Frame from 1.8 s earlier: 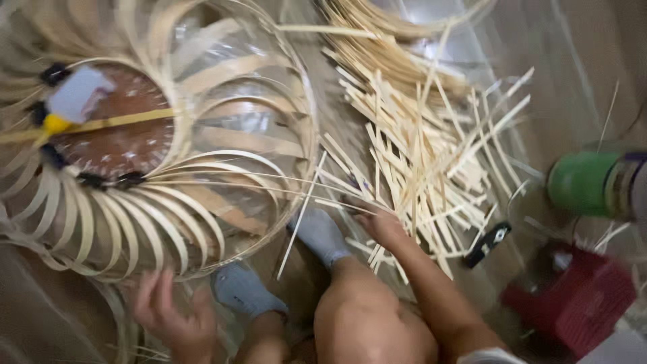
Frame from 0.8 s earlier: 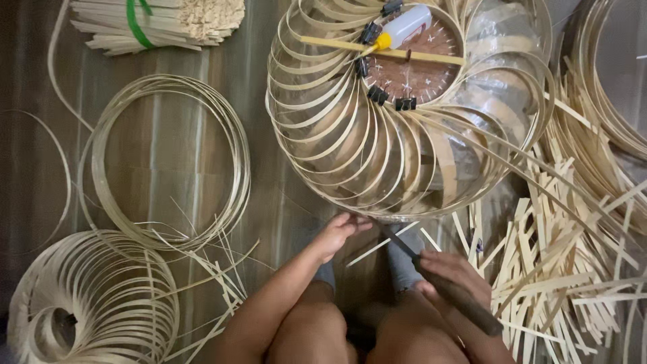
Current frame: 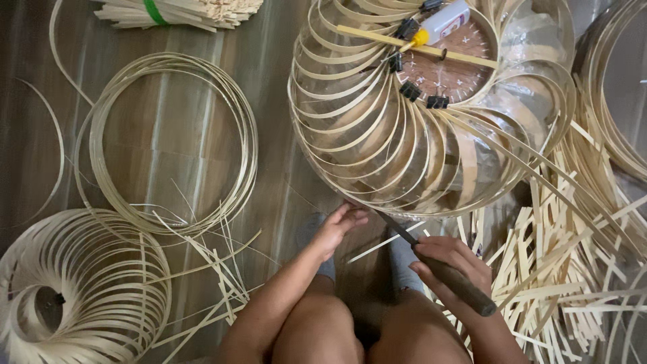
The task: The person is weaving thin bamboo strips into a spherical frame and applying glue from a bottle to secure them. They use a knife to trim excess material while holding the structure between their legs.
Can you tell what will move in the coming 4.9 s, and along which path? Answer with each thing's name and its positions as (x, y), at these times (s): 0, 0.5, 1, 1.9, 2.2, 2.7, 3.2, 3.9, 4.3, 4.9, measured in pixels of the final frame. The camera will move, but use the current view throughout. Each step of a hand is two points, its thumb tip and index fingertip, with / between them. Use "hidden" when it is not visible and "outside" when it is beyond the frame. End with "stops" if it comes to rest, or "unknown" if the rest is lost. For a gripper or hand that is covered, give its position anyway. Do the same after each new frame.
spherical bamboo frame on mold: (433, 81) (449, 87) (430, 85) (446, 84) (442, 81) (435, 82) (454, 108) (454, 108) (448, 111) (437, 103)
dark-handled knife: (440, 265) (426, 240) (369, 263) (349, 227) (344, 226) (391, 263) (392, 281) (373, 256) (368, 246) (403, 270)
left hand: (354, 217)/(361, 204) (349, 215)/(339, 185) (367, 256)/(376, 232) (350, 226)/(347, 204) (351, 225)/(345, 202) (386, 268)/(393, 246) (373, 309)/(372, 288) (349, 274)/(340, 259) (346, 258)/(335, 240) (381, 290)/(380, 270)
right hand: (411, 262)/(421, 245) (401, 236)/(408, 220) (530, 222)/(571, 197) (413, 232)/(404, 220) (407, 227)/(400, 220) (410, 224)/(410, 219) (532, 250)/(549, 222) (439, 273)/(452, 266) (418, 236)/(421, 233) (407, 230)/(409, 222)

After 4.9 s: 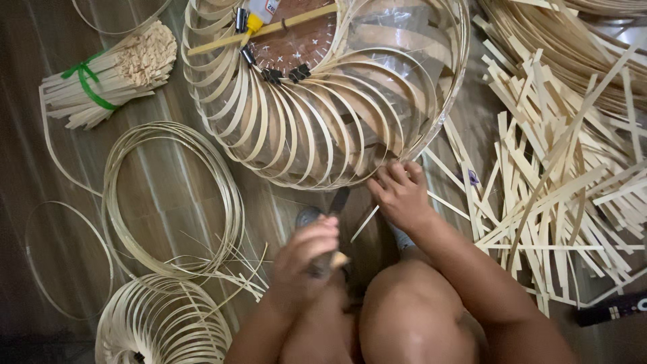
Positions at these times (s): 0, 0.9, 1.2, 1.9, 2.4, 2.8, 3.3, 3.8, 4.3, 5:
spherical bamboo frame on mold: (326, 61) (318, 63) (320, 62) (325, 44) (323, 73) (303, 81) (301, 89) (296, 83) stops
dark-handled knife: (329, 235) (475, 203) (462, 206) (446, 222) stops
glue bottle with yellow nozzle: (262, 10) (262, 10) (262, 10) (262, 10) (262, 10) (262, 10) (262, 10) (262, 10) (269, 31) (287, 35)
left hand: (345, 257)/(329, 240) (339, 217)/(345, 189) (335, 217)/(347, 188) (336, 208)/(339, 182) (290, 212)/(276, 193) (345, 162)/(326, 126) (338, 170)/(321, 133) (279, 223)/(256, 213) (294, 219)/(274, 207) (308, 214)/(291, 204)
right hand: (375, 186)/(372, 179) (456, 217)/(477, 209) (450, 225)/(466, 214) (456, 91)/(448, 87) (424, 166)/(427, 161) (456, 180)/(452, 177) (459, 187)/(456, 183) (332, 63)/(318, 37) (296, 52)/(267, 10) (298, 52)/(299, 3)

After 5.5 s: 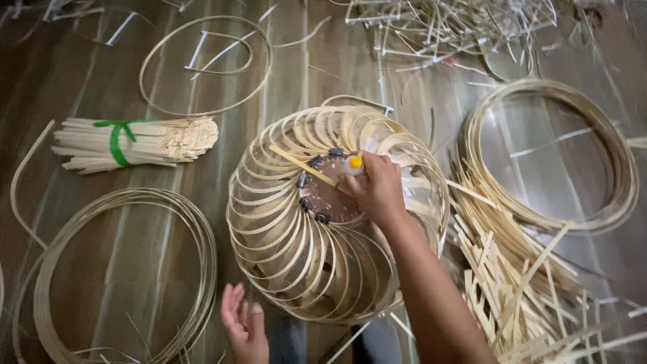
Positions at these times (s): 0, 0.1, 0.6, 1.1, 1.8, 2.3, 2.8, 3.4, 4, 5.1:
dark-handled knife: (422, 334) (422, 334) (422, 334) (422, 334) (422, 334) (422, 334) (422, 334) (422, 334) (422, 334) (403, 357)
glue bottle with yellow nozzle: (354, 167) (359, 178) (408, 261) (410, 264) (414, 286) (425, 299) (428, 271) (427, 265) (428, 269) (368, 310)
left hand: (260, 304)/(236, 286) (277, 291)/(262, 267) (404, 284)/(409, 275) (409, 294)/(415, 287) (403, 300)/(409, 292) (379, 289)/(376, 252) (330, 252)/(325, 230) (329, 254)/(325, 233) (344, 264)/(343, 242) (349, 293)/(357, 294)
right hand: (344, 180)/(354, 157) (351, 192)/(358, 172) (383, 277)/(388, 246) (388, 280)/(391, 254) (381, 299)/(387, 268) (407, 315)/(408, 288) (409, 282)/(421, 264) (409, 275)/(421, 260) (412, 278)/(417, 263) (393, 354)/(402, 340)

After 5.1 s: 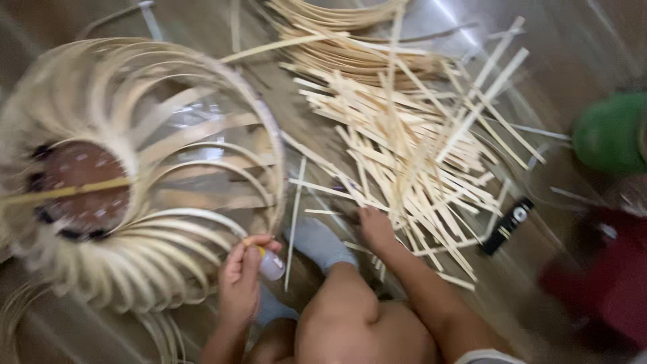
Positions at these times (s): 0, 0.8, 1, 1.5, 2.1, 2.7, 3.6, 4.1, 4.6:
spherical bamboo frame on mold: (131, 174) (131, 174) (131, 174) (118, 171) (148, 139) (156, 140) stops
dark-handled knife: (366, 224) (355, 197) (365, 193) (401, 219) (311, 236) (243, 277) (220, 283) (238, 268) (234, 271)
glue bottle with yellow nozzle: (268, 263) (230, 268) (222, 273) (205, 305) (233, 268) (236, 269) (241, 270) hidden hidden
left hand: (251, 249)/(265, 239) (206, 252)/(222, 236) (194, 257)/(211, 240) (175, 297)/(186, 276) (230, 265)/(233, 258) (243, 261)/(244, 256) (237, 264)/(238, 256) (241, 258)/(241, 252) (245, 260)/(244, 251)
right hand: (358, 228)/(358, 212) (346, 208)/(356, 194) (358, 205)/(362, 193) (386, 198)/(381, 195) (329, 242)/(313, 229) (264, 280)/(232, 270) (248, 274)/(213, 278) (267, 263)/(232, 262) (261, 271)/(228, 270)

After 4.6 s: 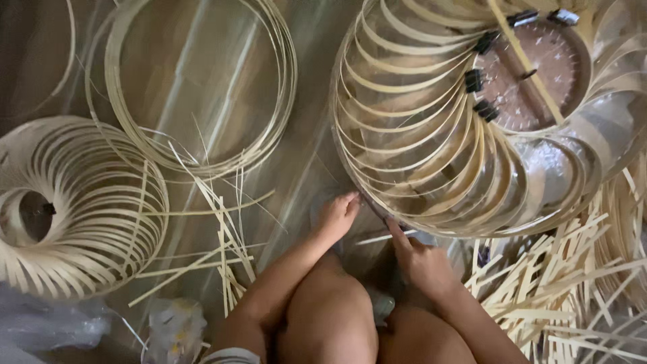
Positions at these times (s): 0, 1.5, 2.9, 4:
dark-handled knife: (388, 218) (384, 213) (442, 282) hidden
left hand: (356, 202)/(357, 194) (358, 203)/(358, 196) (443, 285)/(462, 281) (458, 288)/(471, 284)
right hand: (400, 242)/(391, 215) (399, 235)/(390, 211) (449, 291)/(454, 273) (488, 282)/(490, 276)

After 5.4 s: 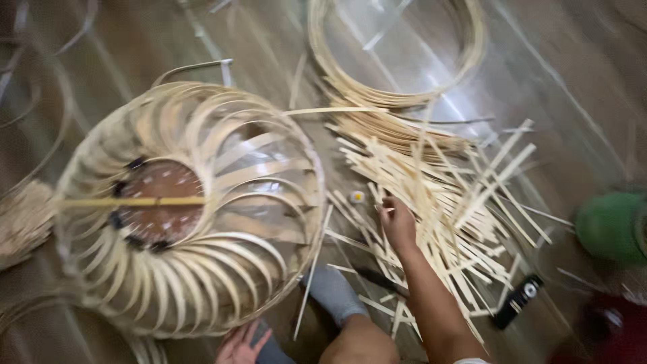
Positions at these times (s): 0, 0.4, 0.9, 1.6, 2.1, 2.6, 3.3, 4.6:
spherical bamboo frame on mold: (189, 210) (187, 218) (189, 216) (193, 212) (168, 227) (169, 224) (160, 225) (160, 216)
pair of thin bamboo strips: hidden hidden (414, 203) (478, 197) (290, 285) (256, 252) (276, 228) (257, 256)
left hand: (237, 321)/(241, 297) (255, 305)/(260, 298) unknown
right hand: (381, 206)/(387, 200) (408, 209)/(412, 202) (402, 204)/(407, 202) (492, 188)/(485, 180) (294, 292)/(287, 278) (267, 258)/(262, 240) (258, 223)/(258, 214) (222, 225)/(219, 217)

